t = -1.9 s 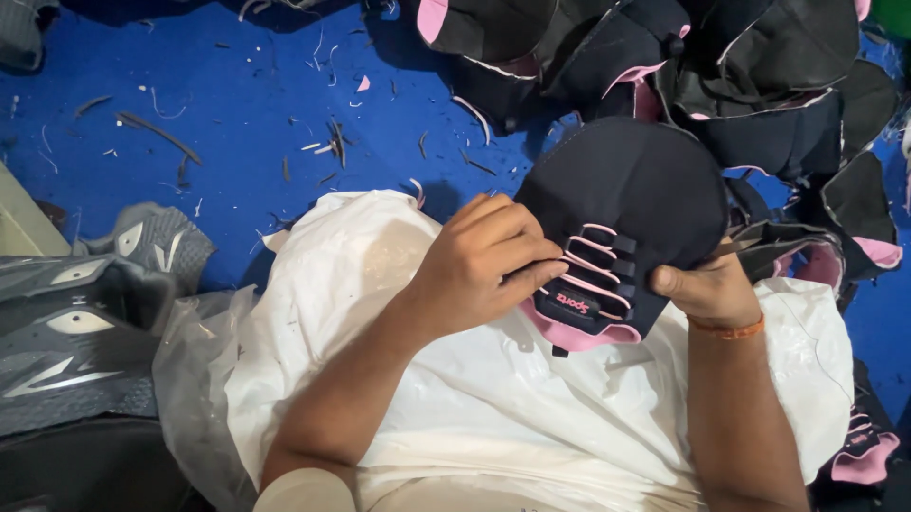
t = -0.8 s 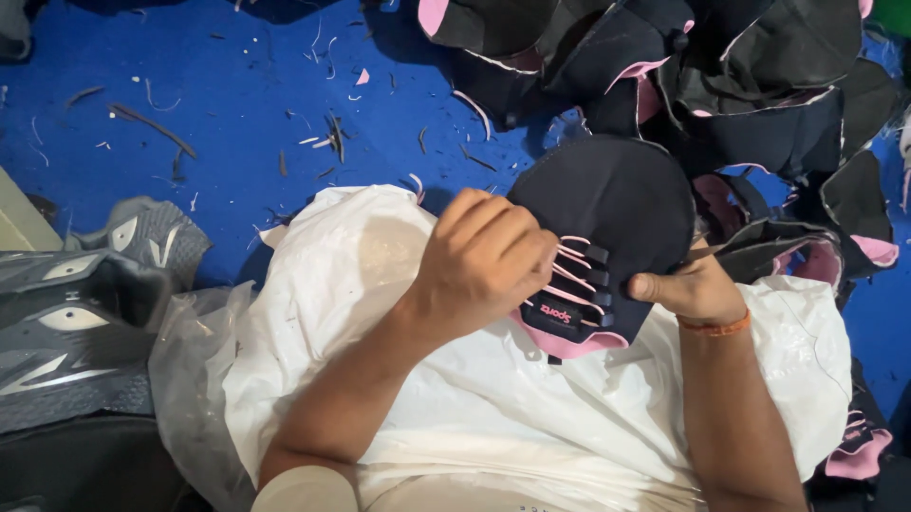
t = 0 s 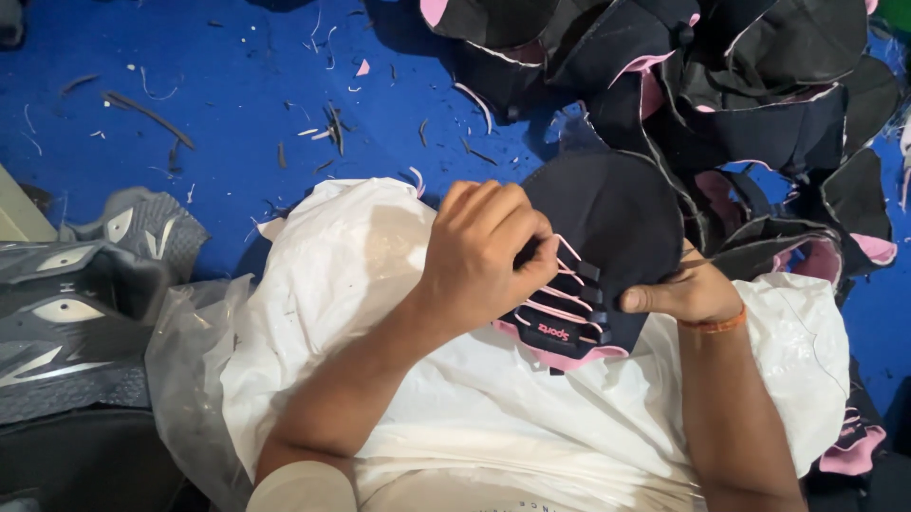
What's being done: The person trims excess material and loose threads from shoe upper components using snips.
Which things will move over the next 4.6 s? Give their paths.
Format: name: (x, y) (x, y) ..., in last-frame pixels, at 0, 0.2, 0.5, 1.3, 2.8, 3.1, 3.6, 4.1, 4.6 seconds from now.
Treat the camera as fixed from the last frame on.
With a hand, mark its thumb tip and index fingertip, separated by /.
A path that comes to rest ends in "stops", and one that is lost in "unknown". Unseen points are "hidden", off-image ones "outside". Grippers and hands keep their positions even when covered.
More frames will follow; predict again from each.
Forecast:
navy shoe upper with pink laces: (598, 253) (605, 263) (617, 258) (623, 251) (618, 257) (593, 200) (555, 154) (553, 151) (569, 158)
metal thread snips: hidden hidden hidden (719, 253) (758, 231) (740, 188) (609, 265) (594, 266) (591, 267)
left hand: (549, 238)/(536, 241) (559, 252)/(551, 252) (572, 301)/(577, 277) (577, 303)/(578, 279) (566, 337)/(591, 259) (559, 296)/(567, 245) (539, 256)/(535, 211) (542, 257)/(532, 242) (545, 265)/(539, 247)
right hand: (625, 303)/(611, 248) (635, 312)/(621, 240) (654, 312)/(638, 235) (650, 293)/(643, 208) (701, 256)/(684, 192) (715, 179)/(700, 175) (606, 281)/(623, 242) (588, 288)/(606, 256) (588, 288)/(608, 260)

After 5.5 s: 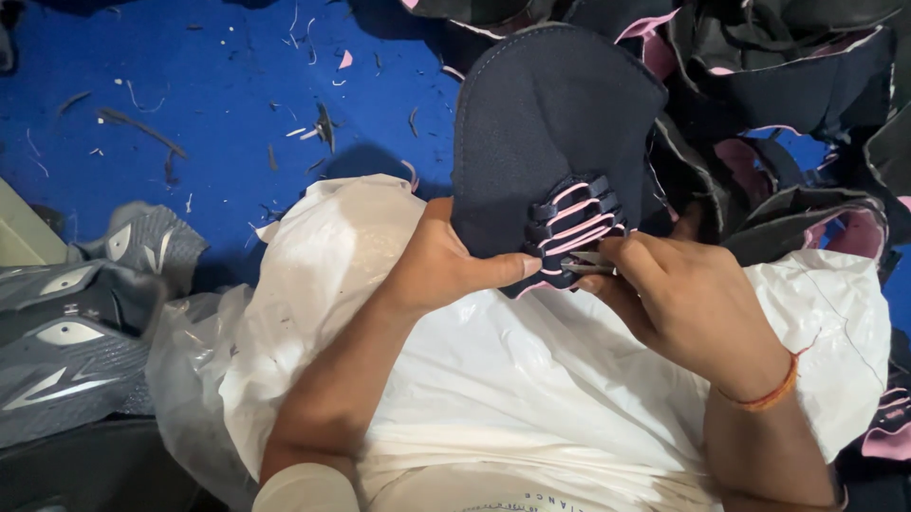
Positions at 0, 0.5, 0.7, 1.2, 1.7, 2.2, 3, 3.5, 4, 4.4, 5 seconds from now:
navy shoe upper with pink laces: (555, 154) (565, 155) (556, 156) (554, 165) (533, 148) (554, 162) (547, 164) (550, 198) (556, 226) (545, 200) (573, 186)
metal thread snips: (589, 262) (578, 260) (586, 262) (578, 266) (596, 267) (585, 287) (590, 273) (736, 210) (694, 225) (666, 156) (685, 176)
left hand: (531, 269)/(533, 227) (535, 266)/(536, 224) (534, 267)/(540, 222) (532, 273)/(539, 205) (518, 250)/(522, 180) (529, 266)/(542, 204) (525, 263)/(535, 193) (489, 252)/(511, 168) (493, 241)/(516, 185) (505, 171)/(518, 160) (475, 153)/(523, 129)
right hand: (584, 289)/(611, 262) (579, 284)/(606, 258) (579, 284)/(606, 258) (576, 285)/(602, 266) (581, 292)/(615, 256) (578, 307)/(604, 278) (580, 298)/(605, 271) (667, 232)/(698, 175) (625, 264)/(623, 177) (625, 185)/(603, 173) (675, 160)/(662, 173)

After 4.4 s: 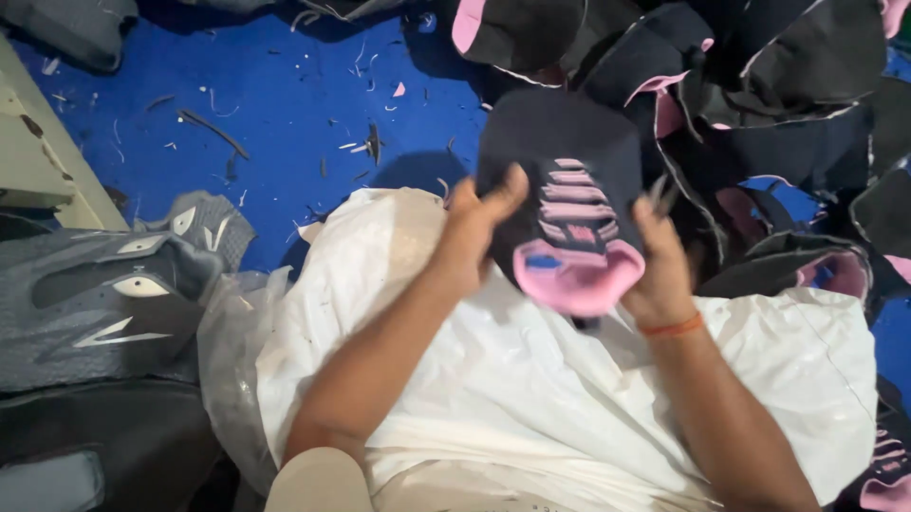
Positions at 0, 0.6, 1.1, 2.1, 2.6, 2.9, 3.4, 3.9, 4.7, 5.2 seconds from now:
navy shoe upper with pink laces: (565, 199) (594, 168) (586, 225) (640, 173) outside outside hidden hidden hidden hidden
navy shoe upper with pink lining: (652, 60) (652, 60) (652, 60) (652, 60) (652, 60) (652, 60) (679, 81) (743, 112) (745, 200) (689, 210)
metal thread snips: (660, 196) (678, 203) (708, 233) (720, 221) hidden hidden hidden hidden (753, 267) (729, 250)
left hand: (525, 193)/(535, 189) (503, 171)/(543, 157) (507, 240)/(530, 200) (572, 243)/(560, 256) (544, 224)/(561, 205) (558, 229)/(568, 220) (538, 218)/(545, 214) (523, 202)/(529, 185) (651, 271)/(646, 275) (570, 224)/(561, 221)
right hand: (626, 219)/(606, 210) (669, 191)/(658, 198) (678, 236)/(672, 214) (668, 224)/(660, 222) outside unknown

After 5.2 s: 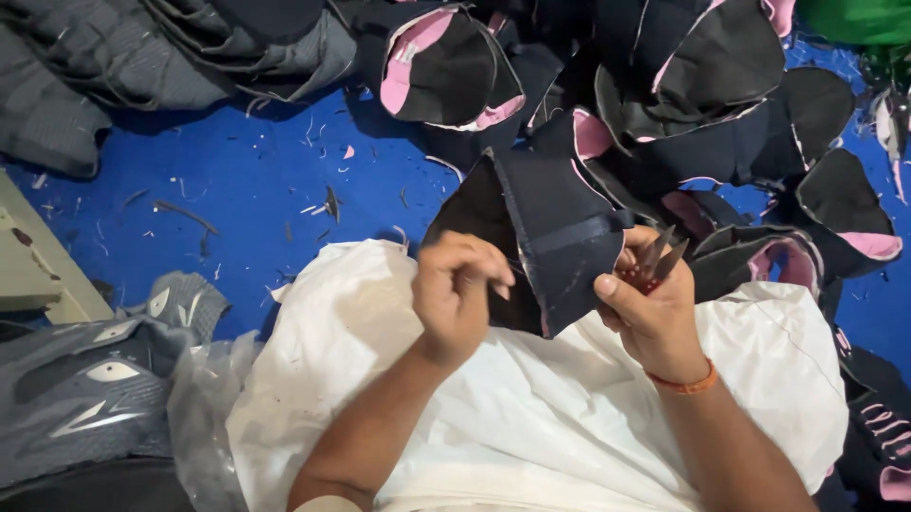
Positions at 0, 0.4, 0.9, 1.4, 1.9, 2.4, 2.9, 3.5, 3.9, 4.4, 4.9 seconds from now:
navy shoe upper with pink lining: (534, 239) (532, 225) (517, 245) (506, 257) (537, 243) (528, 256) (551, 246) (557, 241) (563, 235) (609, 194) (565, 210)
metal thread snips: (655, 260) (653, 260) (638, 274) (628, 278) (656, 271) (614, 275) (657, 253) (679, 246) (691, 241) (753, 216) (703, 209)
left hand: (489, 261)/(479, 259) (561, 293)/(525, 229) (547, 277)/(550, 226) (546, 271)/(547, 231) (556, 308)/(572, 222) (554, 251)/(562, 216) (532, 259)/(541, 232) (492, 237)/(497, 289) (483, 236)/(543, 250) (390, 171)/(405, 203) (346, 208)/(316, 167)
right hand: (600, 280)/(610, 245) (597, 276)/(611, 237) (595, 278)/(597, 247) (585, 287)/(594, 255) (608, 278)/(621, 244) (576, 288)/(588, 271) (615, 264)/(611, 249) (636, 254)/(627, 244) (651, 247)/(642, 235) (697, 216)/(709, 241) (646, 221)/(669, 233)

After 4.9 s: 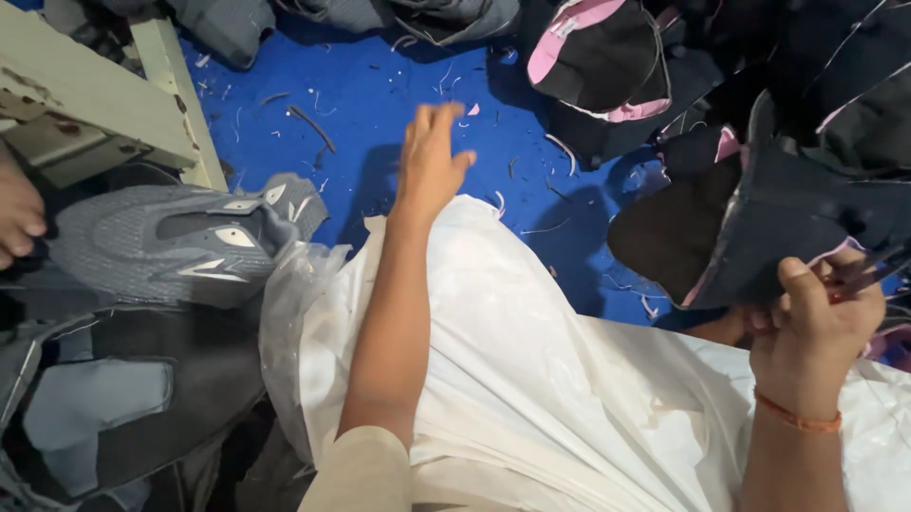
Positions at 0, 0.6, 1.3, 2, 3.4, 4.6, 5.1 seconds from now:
navy shoe upper with pink lining: (740, 220) (714, 214) (718, 237) (690, 250) (726, 220) (831, 215) (810, 217)
metal thread snips: (865, 272) (849, 274) (830, 276) (809, 270) (838, 284) outside outside
white plastic sheet: (548, 384) (517, 360) (574, 399) stops
left hand: (471, 158)/(460, 109) (481, 154)/(466, 163) (519, 118)/(504, 88) (536, 79)/(528, 92) (667, 257)/(660, 258) (563, 236)/(560, 187) (586, 199)/(584, 196)
right hand: (789, 265)/(811, 284) (771, 265)/(791, 281) (761, 267)/(784, 258) (747, 262)/(750, 254) (782, 269)/(792, 253) (896, 265)/(904, 274) (860, 266)/(874, 272)

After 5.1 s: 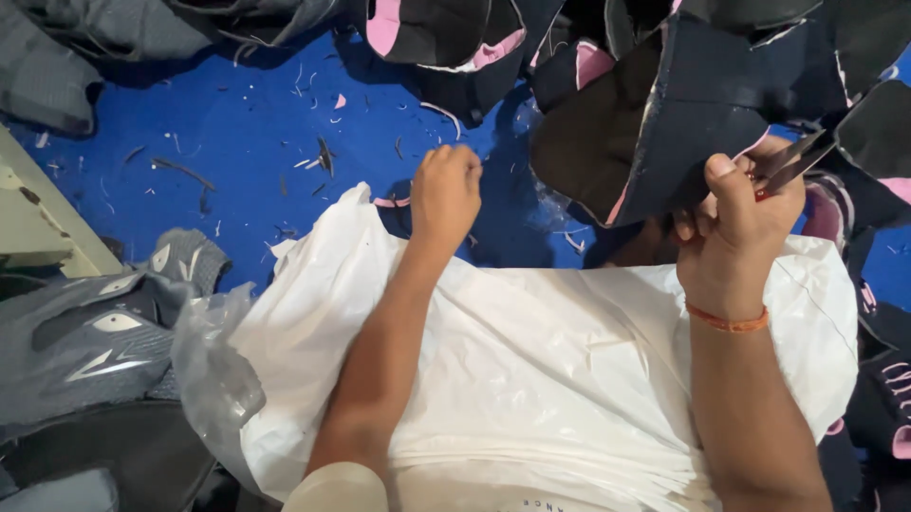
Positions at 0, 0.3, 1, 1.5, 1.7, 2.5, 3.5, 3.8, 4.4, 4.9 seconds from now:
navy shoe upper with pink lining: (662, 125) (622, 135) (594, 159) (670, 139) (709, 130) (628, 140) (589, 156) (589, 201) (590, 162) (569, 169)
metal thread snips: (787, 165) (756, 172) (717, 187) (842, 157) (872, 158) (704, 206) (679, 232) (672, 239) (686, 228) (656, 240)
clear plastic scrap: (538, 171) (538, 171) (538, 171) (538, 171) (538, 171) (586, 208) (571, 228) (546, 200) (549, 223) (512, 201)
left hand: (475, 171)/(473, 169) (490, 164)/(492, 183) (515, 195)/(506, 202) (479, 161)/(477, 191) (531, 207)/(536, 176) (606, 238)/(574, 166) (588, 229)/(559, 203) (547, 183)/(560, 200) (572, 237)/(547, 162) (522, 200)/(524, 186)
right hand: (719, 161)/(739, 160) (690, 174)/(702, 158) (655, 196)/(672, 170) (770, 148)/(783, 134) (804, 138)/(807, 129) (628, 210)/(660, 198) (692, 224)/(641, 220) (623, 218)/(623, 208) (644, 205)/(631, 207) (615, 221)/(603, 236)

